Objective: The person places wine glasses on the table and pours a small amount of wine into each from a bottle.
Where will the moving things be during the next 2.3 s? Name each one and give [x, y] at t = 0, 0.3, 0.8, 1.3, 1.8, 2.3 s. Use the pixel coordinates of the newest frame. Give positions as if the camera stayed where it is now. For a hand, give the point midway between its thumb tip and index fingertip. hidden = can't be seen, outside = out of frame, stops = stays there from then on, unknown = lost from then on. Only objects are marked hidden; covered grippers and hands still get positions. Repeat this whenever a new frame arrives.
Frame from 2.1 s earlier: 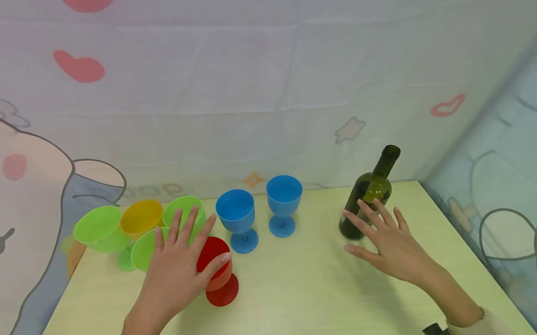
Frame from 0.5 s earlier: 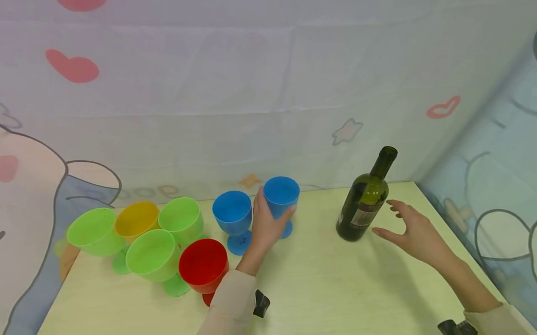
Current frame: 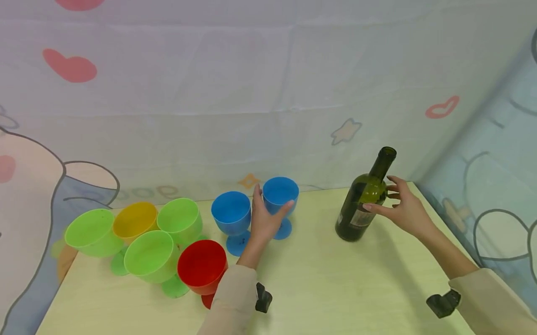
blue plastic goblet: [280, 202] [280, 202] [280, 202] [280, 204] [285, 212] [290, 227]
dark green wine bottle: [365, 197] [365, 197] [365, 197] [365, 197] [366, 202] [365, 213]
left hand: [272, 191] [274, 190] [276, 190] [277, 190] [281, 198] [286, 213]
right hand: [371, 189] [365, 185] [361, 187] [360, 188] [359, 195] [357, 205]

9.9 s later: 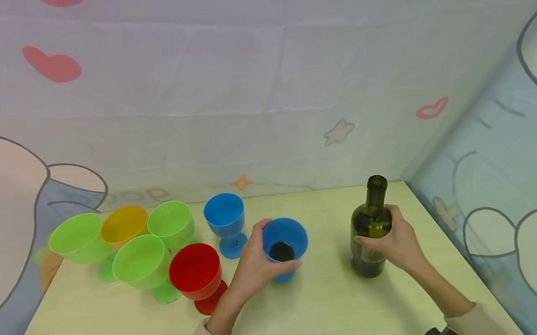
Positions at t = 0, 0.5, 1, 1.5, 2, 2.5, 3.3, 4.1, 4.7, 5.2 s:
blue plastic goblet: [284, 248] [289, 230] [292, 207] [289, 198] stops
left hand: [281, 233] [286, 216] [288, 193] [286, 185] [285, 182] [277, 187] [277, 213] [243, 235] [201, 254] [201, 256]

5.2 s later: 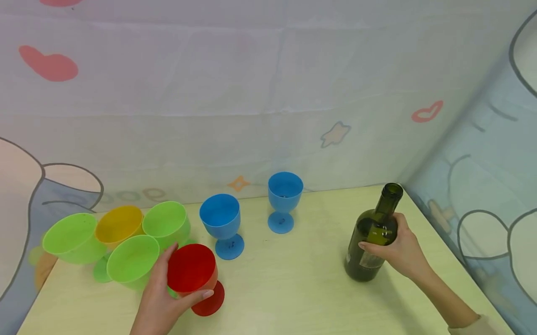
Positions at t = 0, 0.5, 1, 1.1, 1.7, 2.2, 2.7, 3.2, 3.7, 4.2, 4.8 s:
red plastic goblet: [195, 276] [195, 276] [195, 275] [197, 274] [212, 266] [232, 260] [249, 254] [263, 254] [271, 256] [275, 257] [277, 259]
dark green wine bottle: [373, 236] [373, 237] [373, 238] [372, 237] [370, 239] [365, 241] [356, 247] [356, 252] [364, 250] [370, 242] [376, 235]
left hand: [196, 256] [192, 259] [193, 257] [194, 257] [211, 249] [232, 245] [249, 242] [262, 245] [271, 249] [276, 250] [278, 251]
right hand: [365, 224] [366, 226] [366, 226] [365, 226] [363, 227] [356, 229] [344, 238] [341, 246] [340, 248] [344, 240] [345, 239]

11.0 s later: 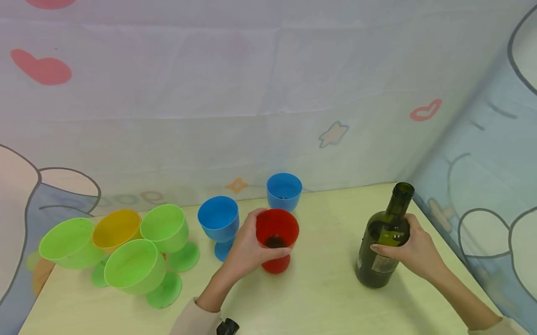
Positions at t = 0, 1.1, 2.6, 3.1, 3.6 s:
red plastic goblet: [277, 236] [294, 228] stops
left hand: [275, 224] [292, 214] [269, 222] [250, 225] [221, 213]

